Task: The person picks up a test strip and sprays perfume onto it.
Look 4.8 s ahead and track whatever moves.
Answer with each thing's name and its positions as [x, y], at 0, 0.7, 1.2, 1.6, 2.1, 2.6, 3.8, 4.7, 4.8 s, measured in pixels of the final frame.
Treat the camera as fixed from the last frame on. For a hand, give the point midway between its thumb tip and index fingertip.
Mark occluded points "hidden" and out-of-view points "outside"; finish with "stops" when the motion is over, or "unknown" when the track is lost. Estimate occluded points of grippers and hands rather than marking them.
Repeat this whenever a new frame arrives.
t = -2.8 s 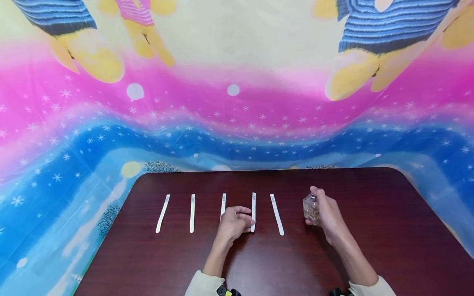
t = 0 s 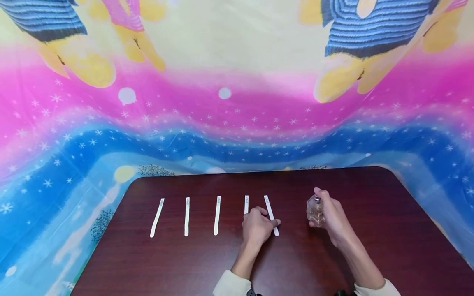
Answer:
white paper test strip: [271, 215] [271, 215] [274, 214] [275, 214] [276, 214] [281, 210] [290, 219] [294, 220] [295, 220]
left hand: [276, 219] [273, 221] [273, 222] [277, 223] [278, 222] [285, 219] [296, 228] stops
right hand: [317, 198] [318, 198] [316, 197] [317, 198] [316, 198] [318, 192] [311, 196] [307, 198] [308, 198]

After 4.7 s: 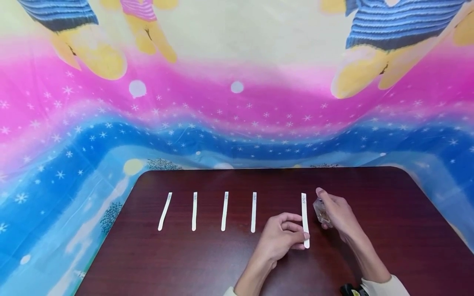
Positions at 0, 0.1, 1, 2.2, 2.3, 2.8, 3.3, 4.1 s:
glass perfume bottle: [322, 212] [322, 212] [331, 206] [333, 208] [333, 208] [339, 210] [339, 213] [341, 218]
white paper test strip: [305, 220] [306, 220] [300, 216] [288, 216] stops
left hand: [310, 230] [311, 230] [304, 226] [292, 223] [292, 223] [281, 218] [247, 213] [217, 214]
right hand: [318, 198] [319, 198] [334, 194] [334, 194] [334, 195] [341, 189] unknown

